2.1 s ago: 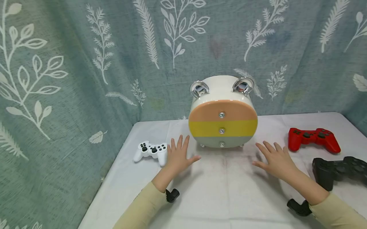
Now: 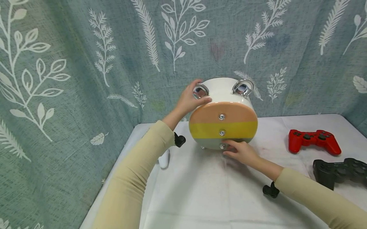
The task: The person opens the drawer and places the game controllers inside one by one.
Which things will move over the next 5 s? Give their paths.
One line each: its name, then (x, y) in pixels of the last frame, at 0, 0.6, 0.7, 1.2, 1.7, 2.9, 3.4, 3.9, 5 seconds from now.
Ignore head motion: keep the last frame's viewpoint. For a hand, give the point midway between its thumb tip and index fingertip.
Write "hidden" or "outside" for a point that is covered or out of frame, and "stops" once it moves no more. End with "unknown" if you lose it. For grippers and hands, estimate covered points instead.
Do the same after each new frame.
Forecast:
pale green drawer: (222, 144) (222, 144) (222, 144) (221, 144) (222, 146) (224, 155) (225, 158) stops
right hand: (216, 148) (212, 148) (212, 148) (212, 147) (212, 150) (214, 169) (215, 174) (215, 179) (235, 178)

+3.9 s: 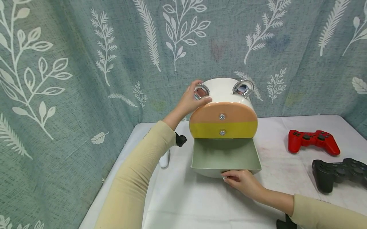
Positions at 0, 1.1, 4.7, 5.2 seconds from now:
black game controller: (341, 170) (341, 170) hidden (328, 157)
right hand: (215, 178) (235, 178) unknown

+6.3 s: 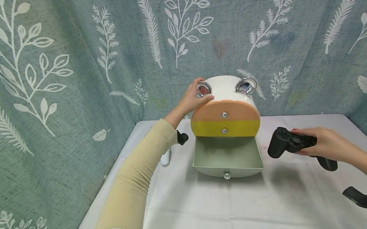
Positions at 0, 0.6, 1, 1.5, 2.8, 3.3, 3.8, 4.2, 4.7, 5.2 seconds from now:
black game controller: (302, 143) (284, 143) (271, 140) (250, 140) (228, 156) (226, 155) (225, 156) stops
right hand: (285, 142) (267, 141) (255, 140) (238, 142) (217, 154) (215, 154) (215, 153) (215, 152) (217, 146) (219, 161)

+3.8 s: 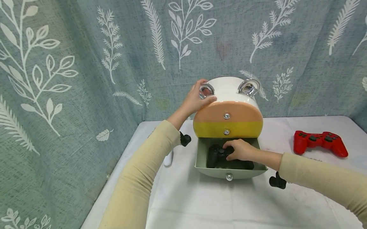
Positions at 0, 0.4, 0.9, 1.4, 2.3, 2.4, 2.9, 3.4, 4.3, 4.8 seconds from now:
pale green drawer: (229, 162) (229, 162) (229, 162) (229, 162) (229, 162) (229, 162) (229, 161) (228, 157) (227, 149) (226, 145)
right hand: (217, 154) (217, 152) (220, 147) (222, 162) (221, 183) (220, 182) (219, 178) (217, 170) (217, 156) (217, 149)

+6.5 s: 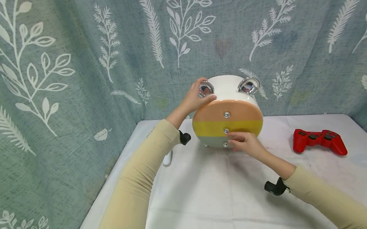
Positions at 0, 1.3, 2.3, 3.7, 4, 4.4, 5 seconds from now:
yellow drawer: (227, 128) (227, 130) (229, 137) (230, 146) stops
right hand: (220, 139) (214, 134) (216, 149) (217, 169) (218, 172) (217, 173) (232, 165)

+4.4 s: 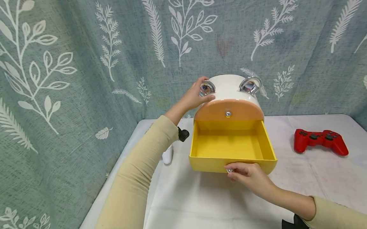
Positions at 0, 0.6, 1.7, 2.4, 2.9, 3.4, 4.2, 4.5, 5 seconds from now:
red game controller: (320, 139) (320, 139) (320, 139) (320, 139) (321, 140) (321, 141) (320, 127) (319, 122) (314, 115)
right hand: (218, 172) (233, 165) (304, 120) (305, 134) (304, 138) (304, 140) (305, 126) (306, 121) (297, 114)

